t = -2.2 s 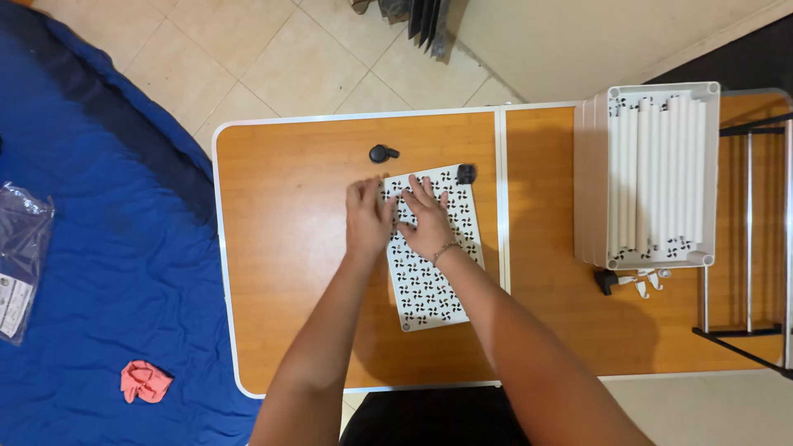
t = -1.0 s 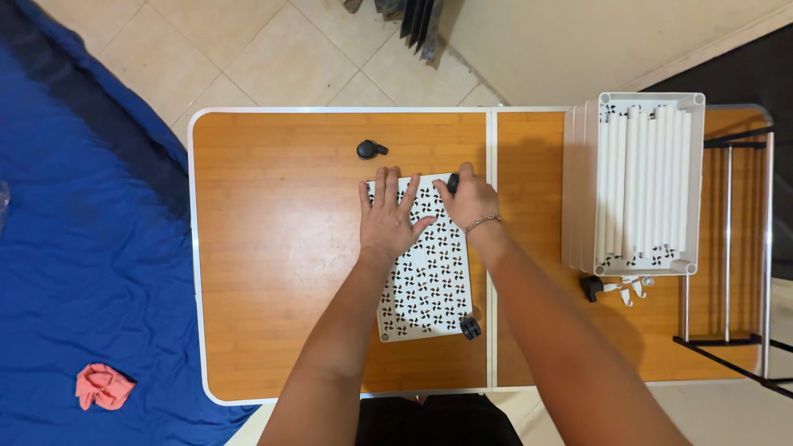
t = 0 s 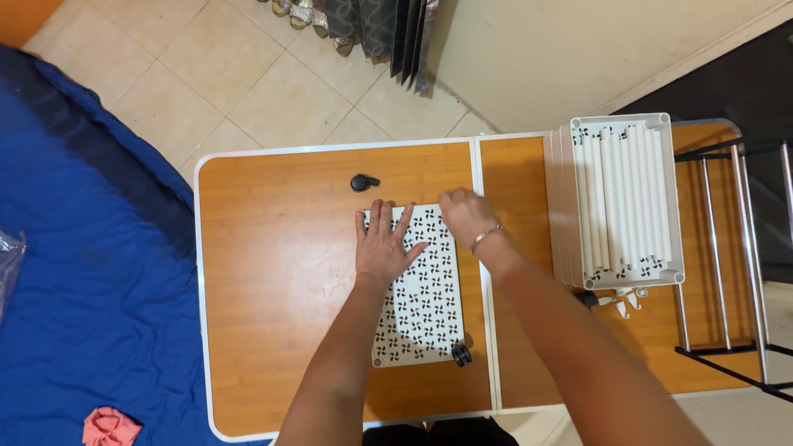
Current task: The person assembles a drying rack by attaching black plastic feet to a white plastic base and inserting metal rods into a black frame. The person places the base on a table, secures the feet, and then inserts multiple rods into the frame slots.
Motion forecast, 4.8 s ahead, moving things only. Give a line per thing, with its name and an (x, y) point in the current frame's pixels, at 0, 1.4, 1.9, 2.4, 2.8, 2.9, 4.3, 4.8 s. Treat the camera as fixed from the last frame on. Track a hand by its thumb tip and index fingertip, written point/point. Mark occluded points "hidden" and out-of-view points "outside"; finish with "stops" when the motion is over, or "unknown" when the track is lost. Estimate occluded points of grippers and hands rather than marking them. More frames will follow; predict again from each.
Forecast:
white perforated plastic tray: (414, 285) (414, 284) (406, 284) (393, 294) (402, 283) (400, 285) (387, 288) (387, 287)
black caster wheel: (461, 354) (461, 354) (461, 354) (461, 354) (461, 354) (461, 354) (447, 241) (446, 214)
left hand: (426, 243)/(409, 204) (424, 244)/(407, 204) (414, 243)/(388, 208) (360, 308)/(312, 289) (375, 308)/(335, 277) (388, 313)/(357, 270) (445, 308)/(426, 245) (445, 308)/(425, 245)
right hand: (446, 209)/(451, 206) (436, 190)/(441, 159) (437, 351)/(450, 304) (456, 333)/(447, 293) (469, 302)/(457, 278) (467, 290)/(459, 271) (444, 242)/(452, 232) (441, 221)/(449, 205)

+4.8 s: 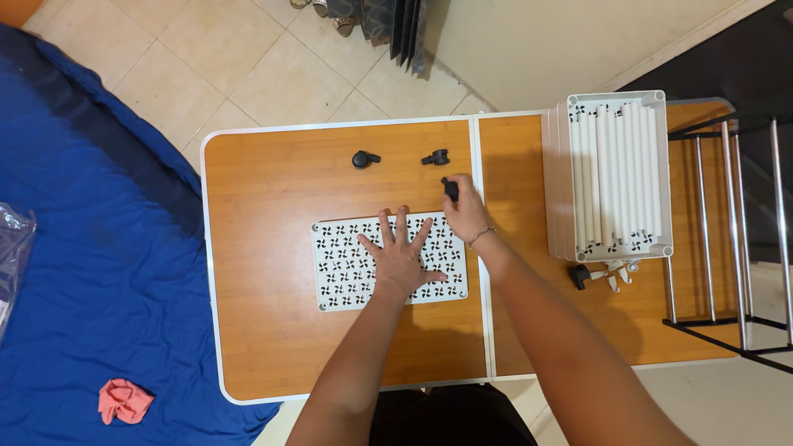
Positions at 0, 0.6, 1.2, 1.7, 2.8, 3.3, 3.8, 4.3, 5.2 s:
white perforated plastic tray: (390, 261) (391, 261) (392, 265) (394, 262) (487, 264) (503, 215) (506, 196) (517, 186) (526, 199)
left hand: (447, 281)/(428, 220) (449, 281)/(430, 219) (384, 265)/(346, 239) (326, 261)/(326, 262) (434, 236)/(394, 203) (453, 182)/(447, 148) (453, 166)/(451, 162) (470, 159)/(460, 153) (637, 97)/(590, 112)
right hand: (444, 197)/(452, 181) (449, 193)/(438, 168) (464, 252)/(473, 238) (465, 256)/(460, 248) (500, 326)/(521, 303) (498, 289)/(509, 276) (498, 283)/(514, 260) (502, 281)/(514, 265) (633, 268)/(609, 249)

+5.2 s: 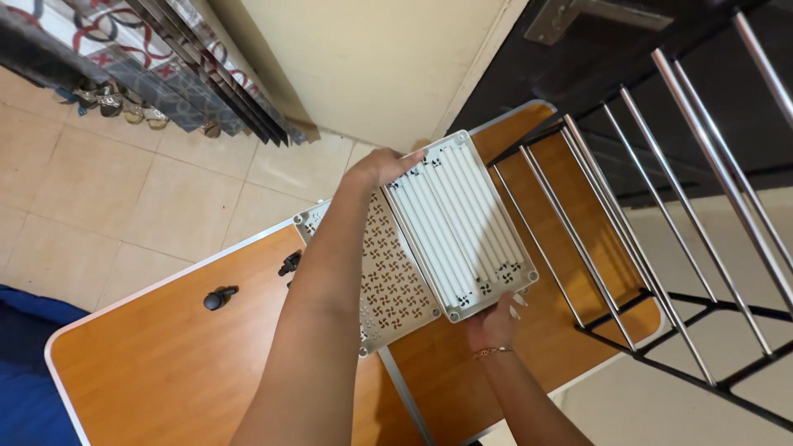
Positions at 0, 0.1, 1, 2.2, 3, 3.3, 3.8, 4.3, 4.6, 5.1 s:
stack of white trays holding white rods: (457, 225) (458, 224) (388, 260) (391, 258) (413, 278) (406, 304) (398, 279) (409, 286) (422, 309) (287, 376)
left hand: (426, 152)/(409, 168) (428, 153)/(411, 165) (347, 200)/(330, 202) (338, 183)/(332, 197) (357, 227)/(340, 213) (343, 260)/(328, 243) (341, 220)/(334, 212) (364, 224)/(349, 210) (370, 256)/(361, 236) (197, 401)/(196, 381)
right hand: (511, 291)/(493, 275) (512, 291)/(494, 274) (441, 328)/(426, 313) (429, 330)/(420, 316) (451, 350)/(441, 338) (452, 368)/(444, 350) (429, 355)/(421, 343) (434, 365)/(428, 342) (454, 385)/(443, 369) (383, 389)/(374, 364)

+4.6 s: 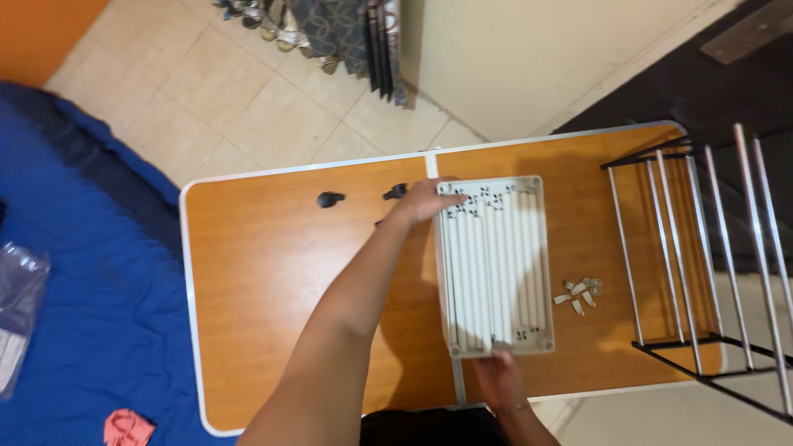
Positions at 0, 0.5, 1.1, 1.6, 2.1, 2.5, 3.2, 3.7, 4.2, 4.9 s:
stack of white trays holding white rods: (494, 266) (360, 281) (271, 259) (277, 252) (248, 270) (256, 262) (266, 259) (258, 258) (262, 252) (264, 252)
black caster wheel: (396, 192) (396, 192) (396, 192) (396, 192) (396, 192) (396, 192) (396, 192) (396, 192) (413, 183) (397, 190)
black caster wheel: (399, 214) (399, 214) (399, 214) (399, 214) (399, 214) (412, 219) (293, 236) (287, 225) stops
left hand: (466, 199)/(457, 183) (279, 276)/(278, 262) (202, 293)/(213, 287) (197, 295)/(196, 281) (304, 210)/(290, 199) (319, 242)/(305, 225) (276, 252)/(258, 235) (281, 251)/(269, 232) (286, 244)/(274, 225) (288, 244)/(278, 221)
right hand: (495, 350)/(486, 333) (433, 327)/(427, 305) (341, 251)/(338, 249) (355, 234)/(360, 225) (398, 242)/(414, 231) (410, 234)/(418, 231) (321, 242)/(322, 235) (363, 215)/(364, 198) (418, 192)/(413, 175) (396, 200)/(397, 183)

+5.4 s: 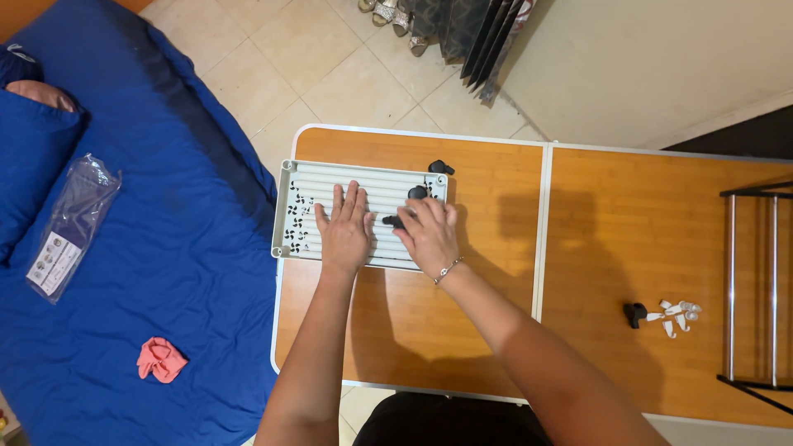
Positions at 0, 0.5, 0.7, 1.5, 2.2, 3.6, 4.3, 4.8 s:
black caster wheel: (440, 167) (440, 167) (440, 167) (446, 153) (398, 198) stops
black caster wheel: (394, 222) (410, 223) stops
black caster wheel: (634, 313) (634, 313) (634, 313) (634, 313) (634, 313) (644, 323) (638, 277) (408, 203)
left hand: (369, 213)/(361, 190) (367, 214)/(360, 190) (368, 212)/(360, 189) (369, 210)/(363, 186) (373, 211)/(364, 188) (554, 327)/(571, 293) (537, 321)/(546, 285) (416, 323)/(409, 288)
right hand: (395, 234)/(399, 214) (442, 199)/(443, 181) (461, 185)/(464, 165) (454, 164)/(451, 144) (410, 193)/(402, 184) (606, 329)/(623, 322) (612, 283)/(620, 278) (416, 212)/(420, 206)

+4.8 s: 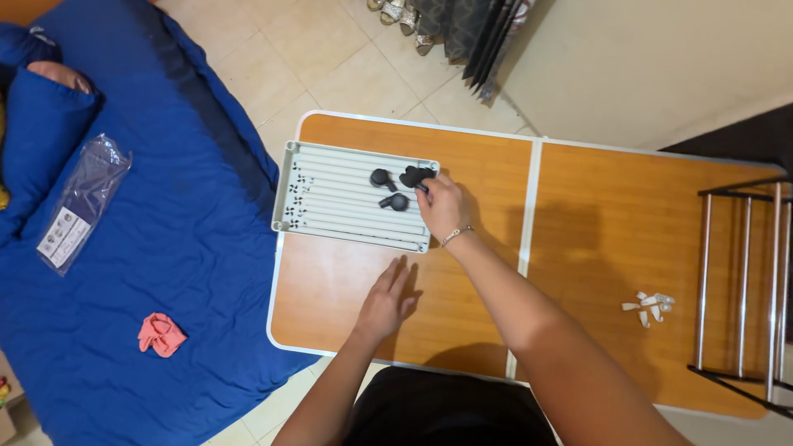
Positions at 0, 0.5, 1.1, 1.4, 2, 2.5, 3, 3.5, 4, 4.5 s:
stack of white trays holding white rods: (357, 196) (357, 196) (382, 203) (377, 190) (382, 189) (382, 184) (384, 182) (386, 189) (383, 179) (359, 191)
black caster wheel: (413, 178) (428, 170) stops
left hand: (412, 301)/(407, 267) (365, 273)/(350, 253) (316, 216)/(308, 207) (315, 198)/(313, 197) (331, 220)/(352, 221) (336, 222)/(354, 224) (337, 224)/(355, 224) (338, 229)/(352, 228) (332, 207)/(354, 214) (305, 178)/(323, 183)
right hand: (419, 192)/(424, 187) (439, 186)/(444, 166) (461, 206)/(457, 198) (459, 211)/(456, 200) (471, 165)/(457, 165) (473, 157)/(458, 160) (479, 149)/(458, 159) (479, 157)/(463, 170) (479, 160)/(463, 168) (429, 241)/(427, 232)

